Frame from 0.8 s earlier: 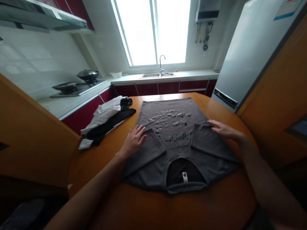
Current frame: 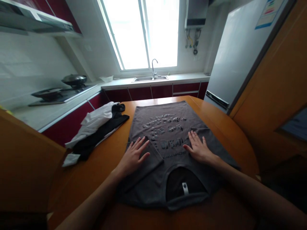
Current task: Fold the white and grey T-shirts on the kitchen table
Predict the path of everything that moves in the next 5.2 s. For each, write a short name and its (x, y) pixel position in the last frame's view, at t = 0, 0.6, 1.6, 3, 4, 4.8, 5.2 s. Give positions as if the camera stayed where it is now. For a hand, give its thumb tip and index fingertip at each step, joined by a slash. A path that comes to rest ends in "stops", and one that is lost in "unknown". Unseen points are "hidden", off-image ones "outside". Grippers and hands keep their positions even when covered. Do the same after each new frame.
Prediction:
right hand: (184, 144)/(189, 133) (188, 138)/(193, 129) (188, 139)/(191, 131) (188, 140)/(191, 133) (204, 131)/(205, 125) (226, 153)/(226, 155) (224, 152)/(227, 153)

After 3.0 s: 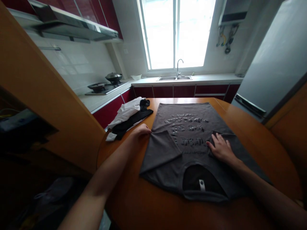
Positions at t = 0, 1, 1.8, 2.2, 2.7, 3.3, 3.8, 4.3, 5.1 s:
grey T-shirt: (192, 144) (190, 145) (187, 143) (187, 144) (186, 139) (181, 136) (188, 138) (190, 136) (185, 137)
left hand: (151, 134)/(149, 134) (165, 137)/(164, 128) (171, 144)/(171, 134) (176, 129)/(177, 127) (222, 137)/(221, 138) (207, 145)/(204, 142) (203, 109)/(203, 108) (208, 107)/(207, 105) (191, 93)/(192, 90)
right hand: (208, 141)/(212, 136) (229, 135)/(230, 129) (252, 163)/(253, 165) (251, 162)/(254, 163) (235, 151)/(235, 151) (209, 156)/(205, 153) (211, 155)/(208, 154) (214, 167)/(205, 158) (203, 158)/(193, 151)

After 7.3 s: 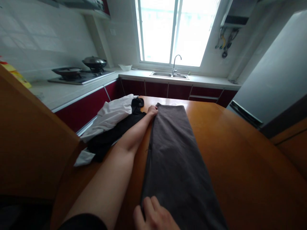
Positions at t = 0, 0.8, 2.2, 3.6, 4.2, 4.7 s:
grey T-shirt: (176, 158) (179, 170) (185, 174) (185, 173) (184, 170) (182, 167)
left hand: (157, 111)/(158, 108) (138, 224)/(152, 226) outside outside outside/(195, 215) (168, 177)/(169, 160)
right hand: (138, 210)/(136, 216) (196, 204)/(194, 209) outside outside outside (183, 184)/(176, 168)

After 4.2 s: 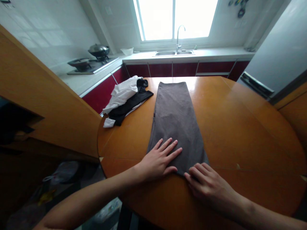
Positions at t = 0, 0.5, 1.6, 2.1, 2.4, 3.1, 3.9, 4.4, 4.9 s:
left hand: (178, 168)/(183, 149) (164, 129)/(166, 120) (155, 114)/(153, 115) (163, 93)/(160, 91) (166, 86)/(164, 83) (170, 101)/(172, 94) (173, 138)/(179, 126) (170, 159)/(178, 144) (152, 166)/(160, 161)
right hand: (191, 183)/(186, 179) (175, 132)/(171, 124) (156, 129)/(158, 133) (176, 107)/(178, 102) (176, 107)/(178, 102) (181, 105)/(179, 100) (185, 141)/(179, 128) (190, 168)/(181, 152) (209, 184)/(199, 169)

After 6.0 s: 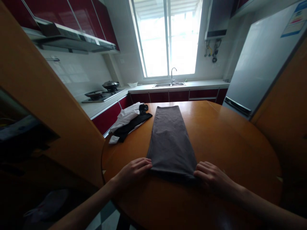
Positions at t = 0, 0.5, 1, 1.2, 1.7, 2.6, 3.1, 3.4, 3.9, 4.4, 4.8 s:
grey T-shirt: (171, 142) (174, 155) (174, 161) (173, 150) (172, 134) (171, 136) (171, 131) stops
left hand: (147, 169)/(154, 169) (146, 194)/(152, 193) (145, 201)/(153, 202) (147, 171)/(154, 170) (156, 124)/(157, 123) (158, 128)/(157, 130) (156, 116)/(156, 117) (158, 116)/(157, 117) (159, 115)/(158, 116) (160, 115)/(159, 112) (166, 122)/(165, 118)
right hand: (200, 176)/(197, 180) (215, 205)/(213, 212) unknown

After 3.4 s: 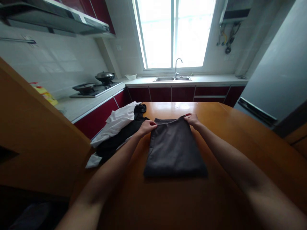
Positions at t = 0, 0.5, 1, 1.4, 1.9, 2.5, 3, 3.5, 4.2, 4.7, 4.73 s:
grey T-shirt: (174, 148) (174, 147) (174, 148) (175, 147) (176, 144) (195, 171) (191, 164) (194, 167) (196, 168) (199, 167) (199, 166)
left hand: (158, 126)/(157, 126) (159, 123)/(159, 124) (161, 124)/(160, 119) (169, 135)/(167, 128) (164, 124)/(161, 121) (165, 157)/(154, 158) (181, 148)/(177, 137) (191, 174)/(189, 157) (212, 170)/(205, 151) (203, 165)/(194, 148) (203, 166)/(194, 149)
right hand: (184, 117)/(185, 116) (186, 117)/(187, 116) (185, 118)/(186, 115) (178, 126)/(181, 119) (175, 167)/(172, 164) (244, 169)/(228, 167) (206, 150)/(209, 141) (200, 178)/(200, 160) (228, 164)/(232, 166) (232, 166)/(226, 156) (233, 166)/(226, 155)

